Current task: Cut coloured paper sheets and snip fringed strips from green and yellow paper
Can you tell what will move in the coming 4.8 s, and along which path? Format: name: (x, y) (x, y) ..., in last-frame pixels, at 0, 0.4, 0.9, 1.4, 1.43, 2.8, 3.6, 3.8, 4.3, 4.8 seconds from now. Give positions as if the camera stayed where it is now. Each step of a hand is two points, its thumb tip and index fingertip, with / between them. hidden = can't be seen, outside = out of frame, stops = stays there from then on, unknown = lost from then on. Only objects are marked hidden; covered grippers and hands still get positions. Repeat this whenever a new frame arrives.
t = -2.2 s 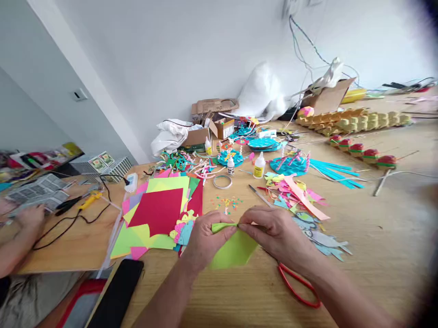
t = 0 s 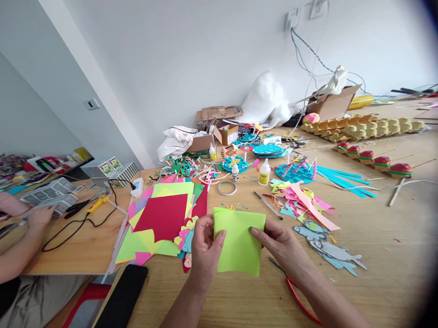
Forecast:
lime green paper sheet: (239, 241) (221, 234) (215, 253) (217, 255) (218, 255) (227, 256) (228, 261) (231, 264) (230, 262) (234, 266)
red-handled scissors: (293, 289) (293, 289) (295, 276) hidden hidden hidden hidden (302, 267) hidden hidden
left hand: (225, 231)/(217, 223) (206, 217)/(206, 210) (200, 217)/(204, 216) (205, 220)/(208, 216) (205, 220)/(208, 217) (216, 232)/(221, 231) (218, 238)/(221, 239) (221, 240)/(224, 241) (220, 241)/(224, 240) (224, 244)/(228, 246)
right hand: (249, 229)/(239, 224) (283, 267)/(283, 269) (303, 290)/(300, 290) unknown

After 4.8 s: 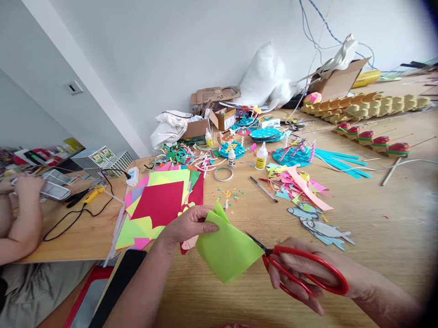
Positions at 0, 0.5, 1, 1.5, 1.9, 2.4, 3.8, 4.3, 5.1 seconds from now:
lime green paper sheet: hidden hidden (230, 257) (231, 252) (232, 253) (235, 258) hidden (229, 287) (155, 176)
small lime green paper strip: hidden hidden hidden hidden hidden hidden hidden (266, 240) (259, 210)
red-handled scissors: hidden hidden hidden hidden hidden hidden (303, 265) (287, 271) (287, 271)
left hand: (219, 228)/(222, 230) (220, 229)/(225, 229) (222, 236)/(224, 236) (224, 236)/(226, 236) (224, 239)/(227, 242) (228, 240)/(229, 244) (216, 230)/(222, 225) (243, 251)/(233, 252) (162, 174)/(169, 169)
right hand: (275, 252)/(276, 289) (274, 255)/(279, 289) (275, 256)/(273, 290) (271, 258)/(280, 291) (274, 258)/(274, 290) (276, 262)/(276, 287) (290, 256)/(305, 268) unknown

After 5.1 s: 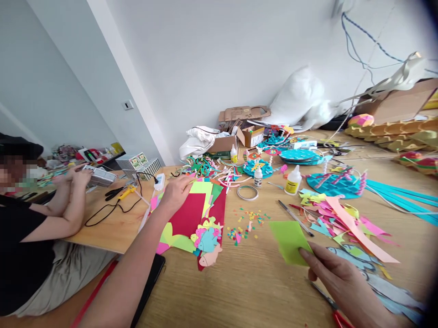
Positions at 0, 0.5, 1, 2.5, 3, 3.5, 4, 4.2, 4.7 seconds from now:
lime green paper sheet: (198, 189) (188, 194) (187, 201) stops
small lime green paper strip: (290, 241) (281, 242) (282, 270) (277, 268) stops
red paper sheet: (188, 215) (188, 215) (188, 215) (178, 215) (175, 194) (163, 190) (172, 174) (230, 196) (297, 237)
left hand: (190, 184)/(196, 180) (197, 205)/(199, 196) (174, 225)/(182, 213) (173, 218)/(181, 213) (164, 196)/(168, 187) (156, 188)/(156, 183) (159, 177)/(159, 170) (198, 199)/(206, 194) (252, 254)/(268, 249)
right hand: (299, 253)/(294, 256) (289, 251)/(281, 250) (286, 261)/(277, 253) (286, 270)/(277, 262) (286, 271)/(276, 262) (285, 271)/(276, 264) (293, 261)/(283, 255) (304, 245)/(284, 249) (324, 247)/(313, 228)

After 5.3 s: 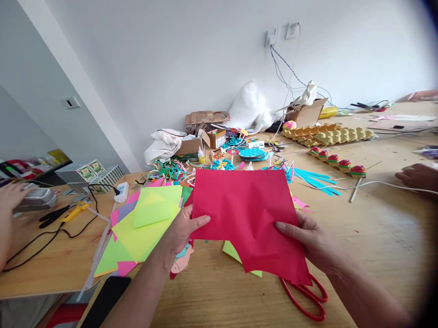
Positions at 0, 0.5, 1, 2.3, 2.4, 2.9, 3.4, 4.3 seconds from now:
red paper sheet: (248, 217) (240, 210) (249, 236) (244, 237) (244, 238) (244, 252) (252, 271) (245, 295)
left hand: (211, 217)/(213, 202) (206, 218)/(208, 209) (203, 222)/(204, 217) (192, 242)/(206, 239) (191, 241)/(204, 238) (207, 232)/(199, 235) (212, 299)/(232, 297) outside/(246, 326)

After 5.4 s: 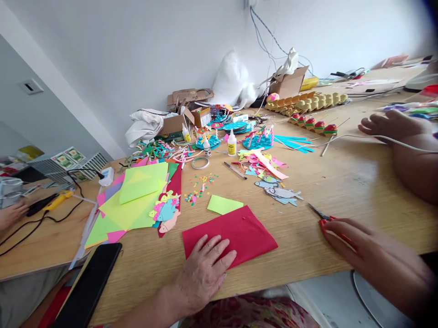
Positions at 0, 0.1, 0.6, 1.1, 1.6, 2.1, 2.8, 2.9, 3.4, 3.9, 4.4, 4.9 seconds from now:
small lime green paper strip: (224, 205) (224, 205) (220, 205) (221, 204) (224, 200) (228, 193) stops
red-handled scissors: (332, 228) (342, 231) stops
red paper sheet: (231, 237) (231, 237) (227, 239) (229, 238) (229, 238) (223, 233) (226, 231) (225, 230) (226, 233) (223, 234) stops
left hand: (224, 272)/(238, 254) (224, 272)/(238, 254) (224, 276)/(236, 256) (223, 275)/(236, 257) (224, 276)/(237, 257) (226, 266)/(236, 248) (214, 265)/(226, 250) (214, 264)/(225, 246) (216, 267)/(227, 251) (207, 288)/(222, 270) stops
right hand: (319, 234)/(310, 232) (298, 231)/(291, 231) (231, 209)/(230, 202) (233, 204)/(235, 200) (233, 200)/(233, 196) (242, 220)/(240, 223) (244, 263)/(234, 253) (245, 260)/(236, 252) (239, 274)/(227, 258) (236, 282)/(223, 261) (236, 290)/(220, 267) (253, 279)/(236, 258)

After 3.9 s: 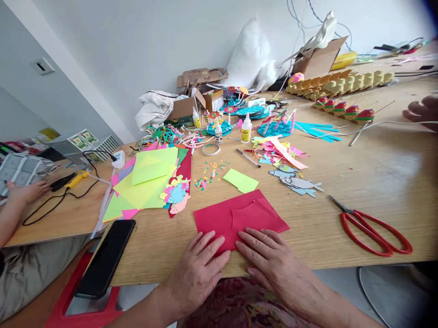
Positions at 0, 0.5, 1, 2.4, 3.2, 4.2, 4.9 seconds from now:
red-handled scissors: (368, 228) (368, 228) (368, 228) (368, 228) hidden (317, 226) (264, 219)
left hand: (217, 267)/(232, 252) (220, 270)/(231, 253) (219, 268)/(232, 254) (211, 274)/(227, 257) (219, 249)/(233, 238) (268, 245)/(271, 233) (262, 213)/(259, 224)
right hand: (245, 264)/(233, 244) (245, 271)/(229, 250) (263, 264)/(246, 243) (275, 263)/(262, 237) unknown

